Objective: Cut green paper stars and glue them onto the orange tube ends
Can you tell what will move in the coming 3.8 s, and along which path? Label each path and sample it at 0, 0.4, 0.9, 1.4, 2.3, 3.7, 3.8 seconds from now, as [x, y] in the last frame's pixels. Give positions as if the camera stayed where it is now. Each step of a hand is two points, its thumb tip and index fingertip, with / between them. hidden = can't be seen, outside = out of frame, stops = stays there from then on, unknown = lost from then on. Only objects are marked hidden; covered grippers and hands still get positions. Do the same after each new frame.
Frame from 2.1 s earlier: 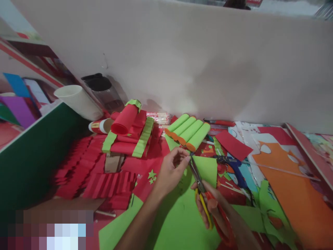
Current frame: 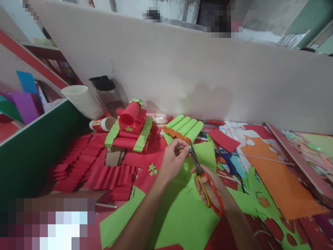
red and yellow scissors: [200, 172] [200, 171] [201, 170] [200, 170] [200, 170] [217, 163] [217, 163]
small green paper star: [189, 147] [190, 147] [191, 146] [191, 146] [190, 146] [183, 154] [183, 154]
left hand: [191, 148]/[189, 148] [192, 147]/[189, 148] [194, 147]/[189, 148] [194, 148]/[189, 147] [192, 149]/[190, 148] [182, 152]/[183, 153] [183, 153]/[183, 154]
right hand: [199, 175]/[192, 173] [202, 176]/[191, 171] [202, 176]/[192, 170] [198, 174]/[191, 168] [199, 174]/[193, 168] [214, 164]/[208, 163] [215, 163]/[209, 162]

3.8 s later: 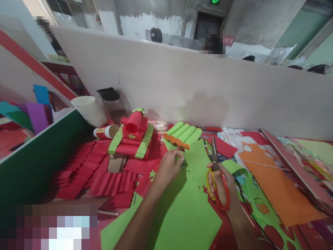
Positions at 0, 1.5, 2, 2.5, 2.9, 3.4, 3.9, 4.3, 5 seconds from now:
red and yellow scissors: [215, 169] [299, 163] [214, 165] [210, 165] [213, 164] [215, 165] [212, 163] [200, 175] [199, 177]
small green paper star: [183, 160] hidden [190, 171] [196, 169] [199, 167] [199, 165] [194, 162] [186, 155] [187, 156]
large green paper sheet: [186, 207] [188, 216] stops
left hand: [182, 159]/[182, 160] [202, 178]/[198, 178] [189, 168]/[189, 170] [198, 169]/[196, 170] [201, 171]/[197, 171] [200, 167]/[197, 170] [195, 161]/[192, 165] [185, 155]/[184, 157] [187, 159]/[186, 160]
right hand: [213, 168]/[208, 167] [294, 162]/[278, 160] [210, 165]/[208, 162] [197, 170]/[203, 162] [199, 169]/[205, 161] [200, 167]/[208, 162] [200, 167]/[204, 161] [193, 181]/[192, 172] [193, 180]/[190, 174]

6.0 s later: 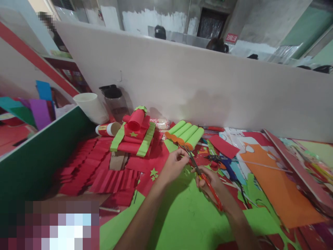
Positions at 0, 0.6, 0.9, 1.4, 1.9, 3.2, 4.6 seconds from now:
red and yellow scissors: [200, 174] [200, 175] [199, 175] [199, 175] [199, 174] [214, 167] [199, 174]
small green paper star: [189, 157] [189, 155] [189, 154] [189, 153] [189, 153] [199, 171] [188, 155]
left hand: [189, 158]/[188, 161] [189, 156]/[187, 160] [190, 157]/[188, 160] [191, 157]/[187, 160] [192, 157]/[187, 160] [202, 171]/[198, 174] [189, 154]/[187, 159]
right hand: [193, 180]/[192, 174] [195, 179]/[191, 174] [196, 178]/[192, 174] [197, 176]/[191, 173] [195, 175]/[191, 171] [201, 167]/[207, 161] [195, 176]/[191, 174]

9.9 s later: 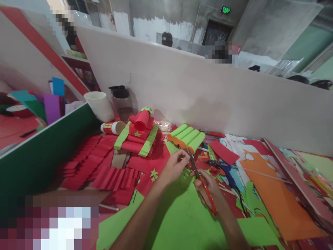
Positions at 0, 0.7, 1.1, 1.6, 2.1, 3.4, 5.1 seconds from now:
red and yellow scissors: [198, 176] [198, 177] [198, 177] [197, 176] [196, 177] [198, 177] [207, 189]
left hand: [191, 156]/[189, 161] [191, 157]/[188, 161] [191, 158]/[188, 162] [192, 158]/[188, 162] [191, 158]/[188, 162] [190, 160]/[187, 163] [151, 193]/[158, 191]
right hand: [193, 180]/[190, 176] [196, 180]/[190, 176] [198, 180]/[191, 178] [196, 179]/[190, 177] [193, 179]/[190, 179] [195, 179]/[191, 178] [205, 191]/[202, 185]

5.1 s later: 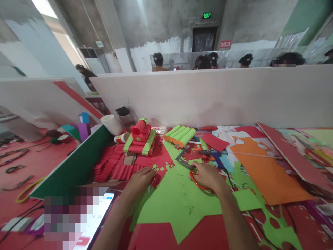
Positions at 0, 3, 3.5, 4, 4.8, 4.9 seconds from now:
red and yellow scissors: [194, 171] [194, 175] [195, 183] stops
slim dark pen: [182, 153] [182, 153] [182, 153] [185, 152] [184, 161] [184, 161]
right hand: [193, 173]/[192, 169] [195, 169]/[195, 167] [196, 173]/[197, 174] [197, 167]/[196, 164] [189, 162]/[185, 159] [189, 163]/[185, 160]

